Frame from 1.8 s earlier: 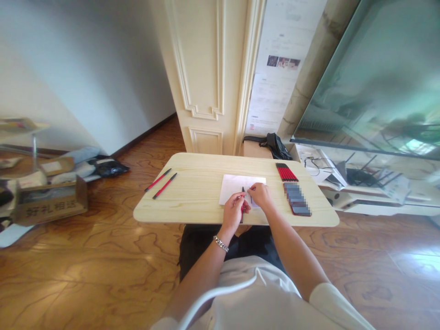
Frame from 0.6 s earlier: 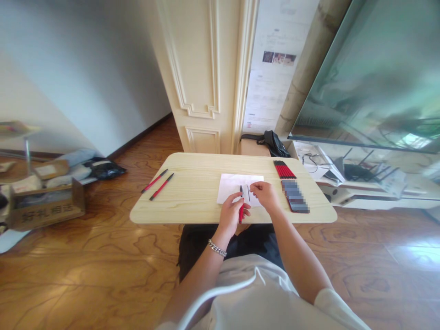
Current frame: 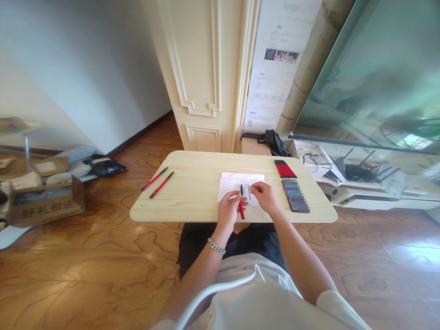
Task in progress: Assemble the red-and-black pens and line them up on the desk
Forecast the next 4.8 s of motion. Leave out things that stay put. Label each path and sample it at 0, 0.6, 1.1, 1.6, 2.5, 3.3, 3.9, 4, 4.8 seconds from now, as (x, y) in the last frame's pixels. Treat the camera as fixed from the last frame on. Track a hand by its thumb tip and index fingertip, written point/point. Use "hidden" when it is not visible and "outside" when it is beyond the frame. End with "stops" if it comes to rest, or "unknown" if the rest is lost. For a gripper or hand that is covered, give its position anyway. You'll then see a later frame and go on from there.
red pen barrel: (241, 209) (249, 201) (257, 189) (259, 193) (258, 189) (240, 189) (243, 191) stops
left hand: (242, 195)/(240, 192) (245, 196)/(243, 189) (239, 204)/(243, 203) (237, 198)/(240, 194) (236, 198)/(237, 195) (244, 194)/(244, 193) (246, 196)/(246, 195) stops
right hand: (250, 189)/(249, 191) (250, 197)/(251, 196) (258, 192)/(258, 193) (272, 187)/(270, 189) (258, 187)/(259, 192) (256, 186)/(254, 187) (256, 187)/(254, 187) (257, 184)/(254, 182) (248, 187)/(246, 185)

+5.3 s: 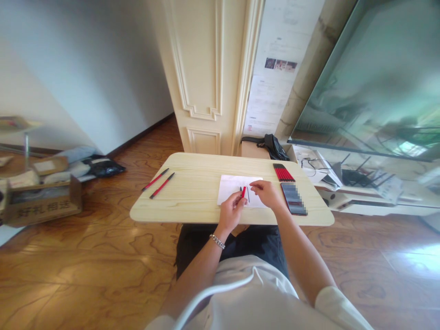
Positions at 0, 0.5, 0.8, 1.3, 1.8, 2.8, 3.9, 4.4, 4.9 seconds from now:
thin pen ink refill: (248, 194) (248, 195) (255, 187) (247, 182) (248, 184) (242, 182) (240, 181) (245, 182) (245, 183)
right hand: (252, 189)/(249, 186) (251, 191)/(252, 192) (252, 179)/(250, 178) (249, 179)/(249, 178) (247, 186)/(245, 188) (246, 191)/(244, 191) (241, 195)/(239, 195) (253, 171)/(251, 168) (249, 173)/(247, 171)

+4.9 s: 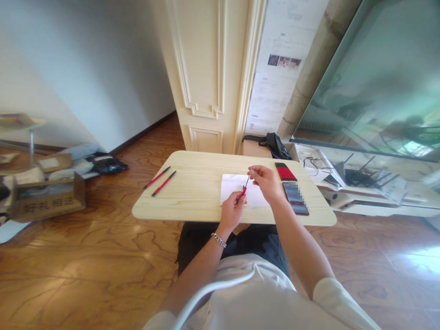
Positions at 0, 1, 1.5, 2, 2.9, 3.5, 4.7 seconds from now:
black pen grip tip: hidden hidden (256, 168) (255, 168) (250, 180) (252, 185) (253, 186)
right hand: (251, 172)/(249, 170) (242, 192)/(244, 192) (257, 169)/(257, 161) (257, 167)/(257, 160) (250, 180)/(249, 174) (252, 179)/(250, 176) (253, 179)/(250, 182)

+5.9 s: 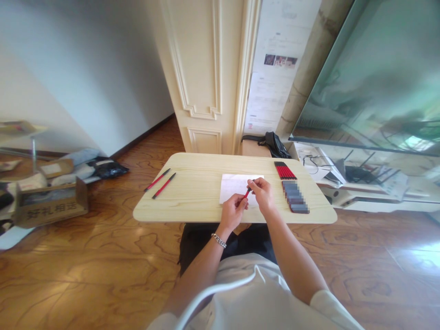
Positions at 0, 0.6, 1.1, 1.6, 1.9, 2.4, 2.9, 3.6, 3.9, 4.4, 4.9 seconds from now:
red pen barrel: (245, 195) (245, 196) (239, 196) (261, 194) (272, 193) (274, 195) (275, 191) (263, 188) (261, 189) (267, 187) (279, 188)
black pen grip tip: (250, 188) (249, 189) (226, 190) (247, 202) (260, 203) (263, 203) (265, 198) (250, 190) (249, 192) (253, 188) (267, 201)
left hand: (247, 199)/(247, 199) (248, 201)/(247, 203) (243, 196)/(240, 195) (248, 200)/(248, 194) (236, 203)/(237, 202) (242, 207)/(242, 206) (241, 207)/(245, 205) (242, 206)/(246, 204) (243, 206)/(246, 204) (242, 206)/(246, 203) (232, 205)/(237, 203)
right hand: (250, 180)/(251, 186) (251, 181)/(247, 184) (251, 194)/(250, 192) (272, 183)/(266, 185) (286, 181)/(278, 187) (287, 183)/(283, 187) (288, 175)/(278, 181) (254, 187)/(254, 188) (252, 190)/(252, 193) (259, 184)/(257, 189) (291, 176)/(279, 187)

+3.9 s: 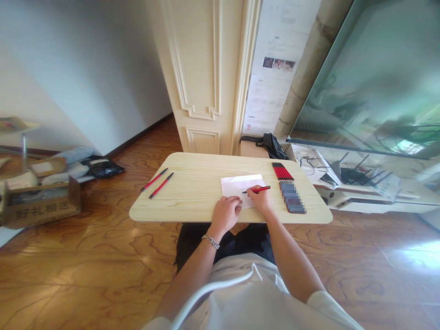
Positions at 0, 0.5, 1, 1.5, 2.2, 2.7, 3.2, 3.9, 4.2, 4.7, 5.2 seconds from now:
red pen barrel: (258, 189) (265, 187) (276, 188) (263, 189) (248, 188) (264, 174) (267, 172) (275, 171) (275, 170) hidden hidden
black pen grip tip: (246, 192) (250, 188) (265, 201) (252, 197) (237, 177) (259, 167) (261, 167) hidden hidden hidden hidden
left hand: (240, 206)/(244, 203) (239, 206)/(243, 203) (230, 205)/(235, 202) (253, 207)/(252, 196) (244, 184)/(246, 181) (241, 196)/(242, 193) (242, 198)/(243, 195) (242, 198)/(243, 195) (242, 199)/(243, 195) (188, 187)/(189, 184) (160, 191)/(159, 193)
right hand: (250, 190)/(250, 193) (256, 184)/(254, 189) (288, 176)/(276, 187) (284, 172)/(275, 176) (257, 197)/(256, 195) (267, 178)/(267, 179) (274, 179)/(273, 177) (278, 175)/(279, 174) (279, 175)/(280, 174) (253, 192)/(252, 190) (249, 197)/(249, 195)

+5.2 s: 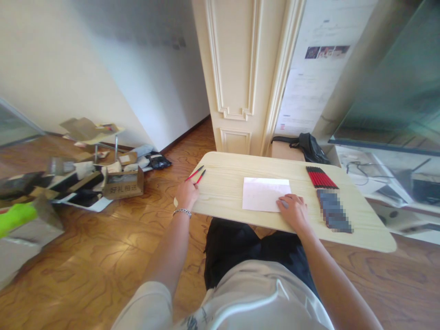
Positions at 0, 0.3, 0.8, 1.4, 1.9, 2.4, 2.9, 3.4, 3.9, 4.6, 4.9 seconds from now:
red-and-black pen: (198, 181) (228, 179) (276, 197) (273, 200) (273, 200) (275, 200) (271, 192) stops
left hand: (197, 185)/(197, 186) (227, 186)/(228, 189) (273, 204)/(274, 206) (260, 199)/(262, 200) (259, 199)/(260, 200) (259, 199)/(260, 200) (272, 197)/(272, 198) (271, 199)/(271, 202) (273, 198)/(273, 202) (273, 198)/(276, 197) (273, 198)/(276, 198)
right hand: (280, 201)/(279, 199) (285, 196)/(282, 195) (275, 194)/(274, 193) (283, 191)/(283, 198) (283, 189)/(282, 192) (269, 187)/(272, 194) (273, 187)/(268, 186) (276, 183)/(269, 189) (275, 184)/(270, 187) stops

